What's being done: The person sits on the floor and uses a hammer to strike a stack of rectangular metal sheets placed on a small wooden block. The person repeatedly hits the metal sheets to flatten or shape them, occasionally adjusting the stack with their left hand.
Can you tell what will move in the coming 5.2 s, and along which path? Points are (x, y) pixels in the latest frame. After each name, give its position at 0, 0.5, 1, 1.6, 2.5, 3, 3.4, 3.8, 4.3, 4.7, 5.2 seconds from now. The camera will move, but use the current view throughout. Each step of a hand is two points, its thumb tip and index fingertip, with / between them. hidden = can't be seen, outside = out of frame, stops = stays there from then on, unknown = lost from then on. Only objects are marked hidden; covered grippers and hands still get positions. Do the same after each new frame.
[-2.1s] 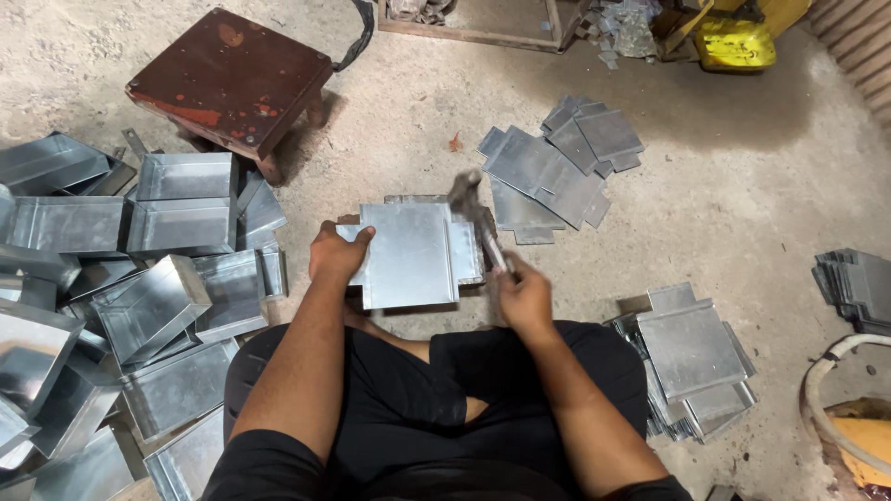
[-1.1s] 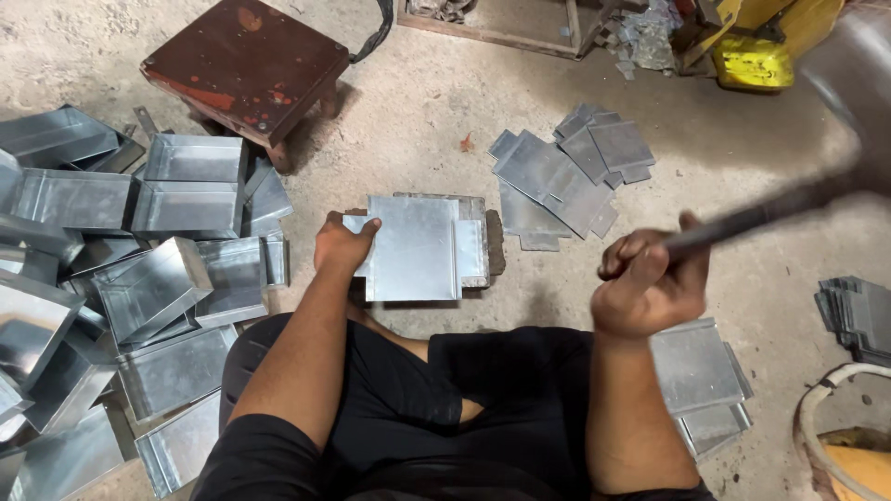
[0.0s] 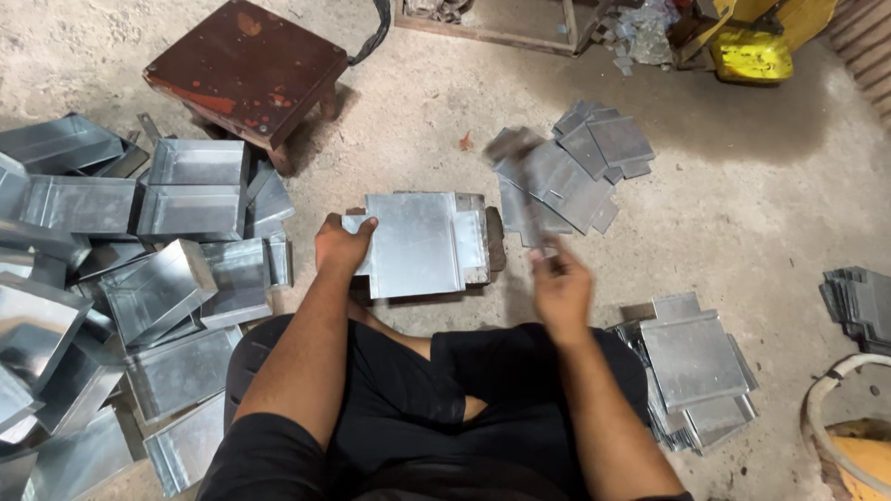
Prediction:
ball-peen hammer: (529, 195) (475, 246) (826, 234) (802, 203) (549, 230) (786, 288) (540, 188) (573, 247) (783, 293) (520, 201) (471, 252)
right hand: (535, 254)/(541, 250) (514, 278)/(523, 258) (750, 250)/(762, 212) (645, 240)/(637, 236) (519, 265)/(528, 260) (664, 263)/(646, 255) (529, 239)/(530, 241) (534, 268)/(537, 259) (678, 280)/(662, 267) (527, 251)/(527, 255) (496, 273)/(502, 275)

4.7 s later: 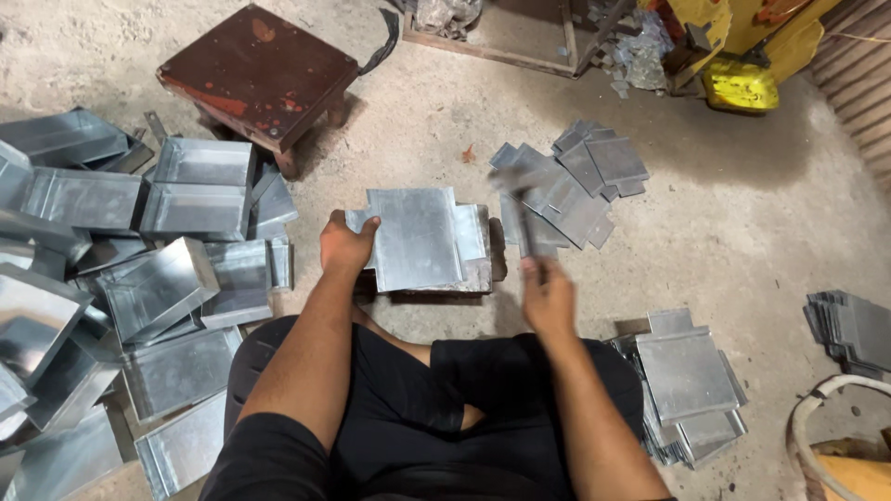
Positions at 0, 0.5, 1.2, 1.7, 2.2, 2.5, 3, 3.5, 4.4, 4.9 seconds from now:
ball-peen hammer: (523, 216) (474, 263) (474, 256) (638, 325) (773, 276) (484, 270) (671, 330) (662, 219) (603, 308) (754, 313)
left hand: (379, 219)/(347, 216) (377, 217)/(344, 214) (370, 215)/(339, 214) (366, 219)/(335, 218) (367, 220)/(337, 219) (367, 217)/(334, 213) (366, 219)/(333, 216) stops
right hand: (529, 265)/(528, 269) (497, 284)/(503, 287) (484, 289)/(490, 289) (554, 311)/(548, 295) (644, 298)/(620, 287) (496, 300)/(501, 298) (595, 315)/(579, 304) (615, 280)/(593, 275) (554, 314)/(550, 296) (654, 320)/(628, 294)

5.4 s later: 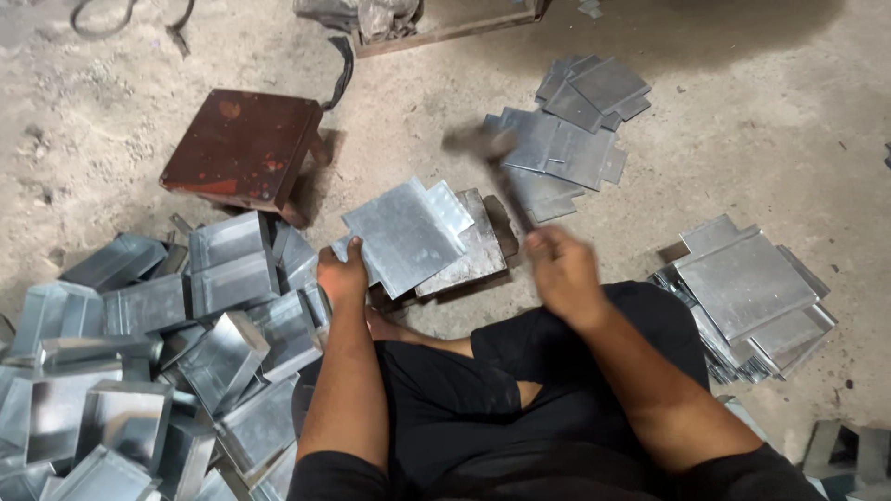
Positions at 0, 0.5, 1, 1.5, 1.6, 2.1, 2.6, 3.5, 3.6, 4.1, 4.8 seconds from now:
ball-peen hammer: (505, 184) (481, 239) (570, 253) (501, 253) (483, 265) (524, 214) (495, 233) (485, 233) (498, 212) (502, 195) (489, 224)
left hand: (356, 235)/(332, 246) (354, 236)/(329, 246) (355, 233)/(335, 245) (350, 234)/(331, 246) (349, 236)/(326, 245) (348, 241)/(316, 239) (343, 241)/(316, 236) stops
right hand: (536, 242)/(534, 250) (507, 272)/(514, 278) (532, 293)/(539, 288) (521, 291)/(522, 301) (514, 296)/(518, 305) (545, 261)/(541, 283) (523, 267)/(525, 274) (514, 260)/(521, 268) (525, 255)/(530, 266) (523, 246)/(525, 258) (507, 252)/(514, 262)

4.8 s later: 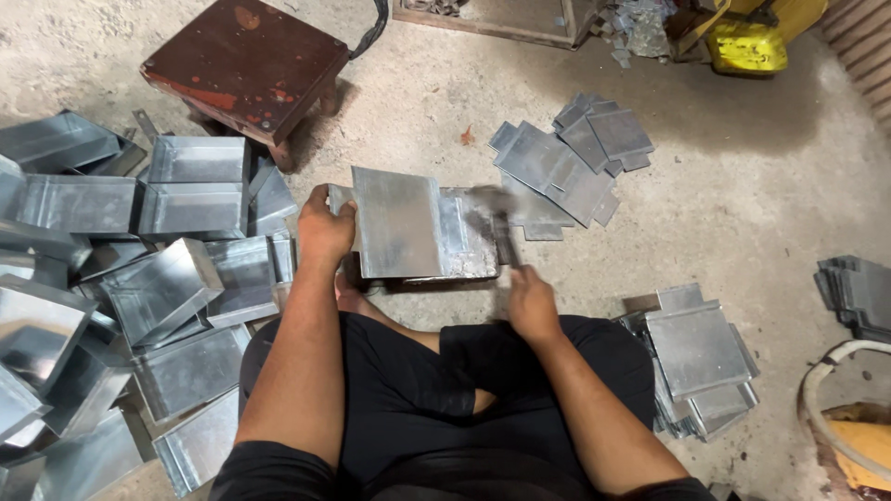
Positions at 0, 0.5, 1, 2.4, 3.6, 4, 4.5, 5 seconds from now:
ball-peen hammer: (501, 231) (484, 233) (479, 228) (515, 219) (600, 244) (701, 348) (705, 283) (685, 203)
notched galvanized metal sheet: (397, 224) (393, 224) (394, 224) (393, 194) (387, 213) (392, 211) (396, 208) (398, 205)
left hand: (350, 202)/(323, 185) (347, 203)/(324, 186) (346, 202)/(324, 185) (339, 203)/(333, 211) (355, 210)/(309, 224) (366, 206)/(310, 214) (368, 205)/(314, 211) (372, 204)/(319, 210)
right hand: (512, 263)/(513, 274) (507, 256)/(508, 267) (506, 254)/(508, 264) (513, 234)/(503, 256) (558, 259)/(568, 250) (602, 326)/(581, 306) (603, 285)/(603, 272) (603, 248)/(594, 247)

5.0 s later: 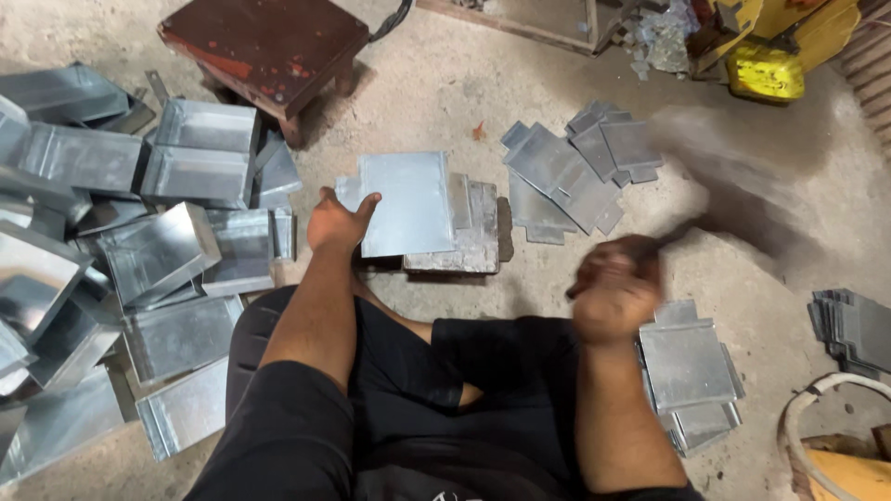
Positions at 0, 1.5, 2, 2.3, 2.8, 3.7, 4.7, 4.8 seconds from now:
ball-peen hammer: (689, 227) (574, 282) (743, 371) (504, 228) (501, 245) (639, 193) (513, 237) (487, 237)
notched galvanized metal sheet: (405, 203) (409, 209) (412, 213) (411, 210) (413, 218) stops
right hand: (607, 262)/(597, 261) (534, 291)/(533, 280) (665, 343)/(647, 294) (515, 270)/(519, 271) (509, 281)/(509, 280) (606, 245)/(590, 247) (514, 265)/(521, 248) (493, 260)/(504, 249)

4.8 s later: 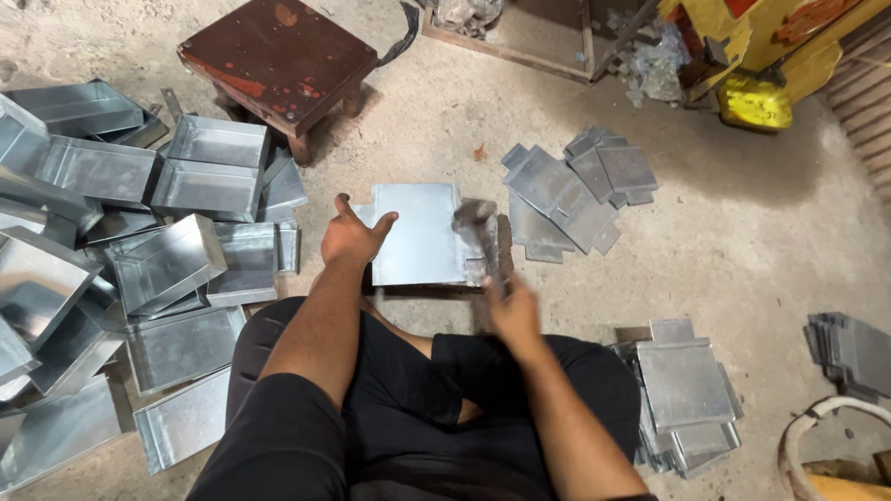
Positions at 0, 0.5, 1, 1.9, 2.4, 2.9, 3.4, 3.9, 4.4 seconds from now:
ball-peen hammer: (489, 248) (513, 246) (701, 283) (488, 222) (471, 243) (542, 230) (585, 216) (510, 217) (491, 222)
notched galvanized metal sheet: (416, 234) (415, 237) (414, 242) (411, 246) (412, 249) (409, 248) (408, 252) stops
left hand: (397, 220)/(338, 199) (398, 223)/(341, 201) (396, 225)/(340, 202) (393, 232)/(338, 202) (393, 235)/(338, 203) (392, 237)/(339, 206) (390, 239)/(337, 206) stops
right hand: (495, 270)/(506, 259) (525, 272)/(527, 259) (606, 290)/(596, 256) (501, 261)/(509, 243) (489, 267)/(493, 255) (518, 258)/(525, 240) (552, 253)/(549, 234) (513, 253)/(511, 239) (494, 255)/(495, 242)

